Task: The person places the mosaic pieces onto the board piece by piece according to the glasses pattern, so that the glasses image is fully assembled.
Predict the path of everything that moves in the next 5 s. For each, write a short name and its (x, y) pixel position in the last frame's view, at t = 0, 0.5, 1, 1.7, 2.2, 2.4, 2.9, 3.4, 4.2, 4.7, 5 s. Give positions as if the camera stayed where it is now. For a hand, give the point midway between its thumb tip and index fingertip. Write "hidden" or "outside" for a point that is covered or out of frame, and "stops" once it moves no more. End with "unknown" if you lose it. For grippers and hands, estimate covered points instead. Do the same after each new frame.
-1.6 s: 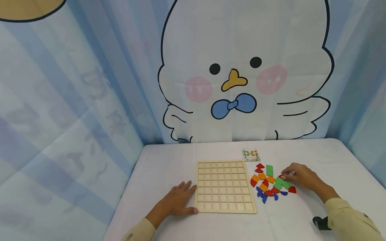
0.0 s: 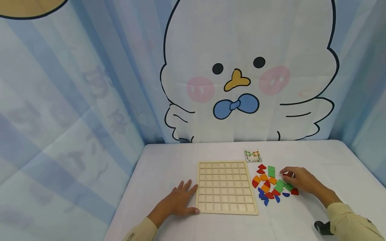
red quarter-circle mosaic piece: (285, 176) (284, 176) (277, 173) (261, 171) (248, 169) (244, 169) stops
right hand: (281, 177) (280, 176) (274, 174) (258, 172) (246, 169) (242, 168) (241, 169) (243, 170) (243, 170) (250, 165) (255, 173)

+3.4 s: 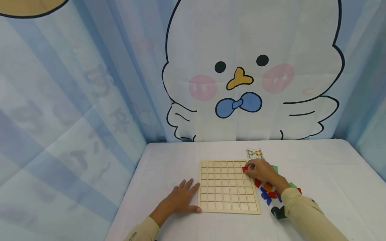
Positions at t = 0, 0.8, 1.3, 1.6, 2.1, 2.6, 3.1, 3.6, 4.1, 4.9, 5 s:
orange square mosaic piece: (260, 179) (260, 179) (260, 179) (260, 179) (260, 179) (260, 178) (260, 177) (260, 173) (256, 170) (247, 168) (245, 169)
right hand: (245, 169) (246, 169) (253, 164) (257, 172) (258, 178) (258, 178) (258, 179) (258, 174) (254, 171) (247, 168) (245, 168)

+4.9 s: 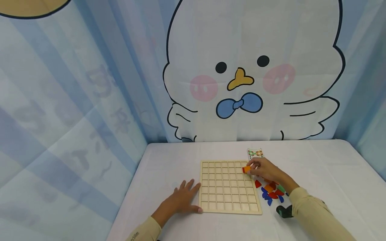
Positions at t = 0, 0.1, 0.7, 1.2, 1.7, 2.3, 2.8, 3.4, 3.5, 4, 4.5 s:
orange square mosaic piece: (247, 169) (246, 169) (240, 169) stops
right hand: (247, 168) (246, 168) (241, 169) (240, 169) (239, 170) (239, 170) (239, 170) (253, 165) (257, 165) (264, 170) (265, 165)

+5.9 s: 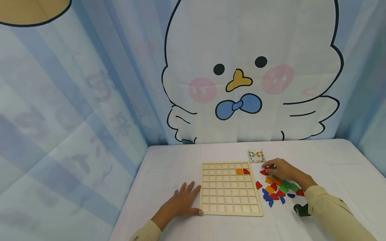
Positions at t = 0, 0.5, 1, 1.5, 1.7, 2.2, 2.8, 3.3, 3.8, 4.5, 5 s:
red quarter-circle mosaic piece: (267, 168) (263, 171) (255, 172) (247, 170) (244, 170) (238, 169) (233, 169) stops
right hand: (264, 170) (258, 173) (253, 172) (247, 171) (244, 171) (239, 170) (233, 169) (232, 170) (234, 170) (238, 165) (262, 174)

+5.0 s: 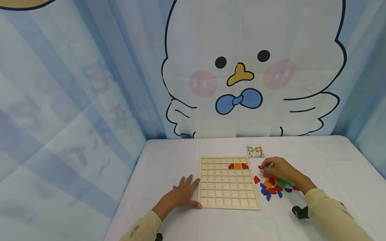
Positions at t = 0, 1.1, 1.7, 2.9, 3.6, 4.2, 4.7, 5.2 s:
orange square mosaic piece: (267, 175) (266, 175) (267, 172) (250, 171) (239, 172) (232, 172) stops
right hand: (260, 170) (264, 175) (262, 173) (249, 171) (238, 171) (233, 171) stops

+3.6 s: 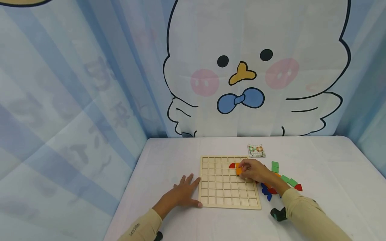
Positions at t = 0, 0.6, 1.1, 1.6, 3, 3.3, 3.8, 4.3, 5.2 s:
right hand: (239, 171) (234, 171) (234, 171) (235, 169) (263, 166) (262, 168) (262, 168) (262, 169) (254, 170)

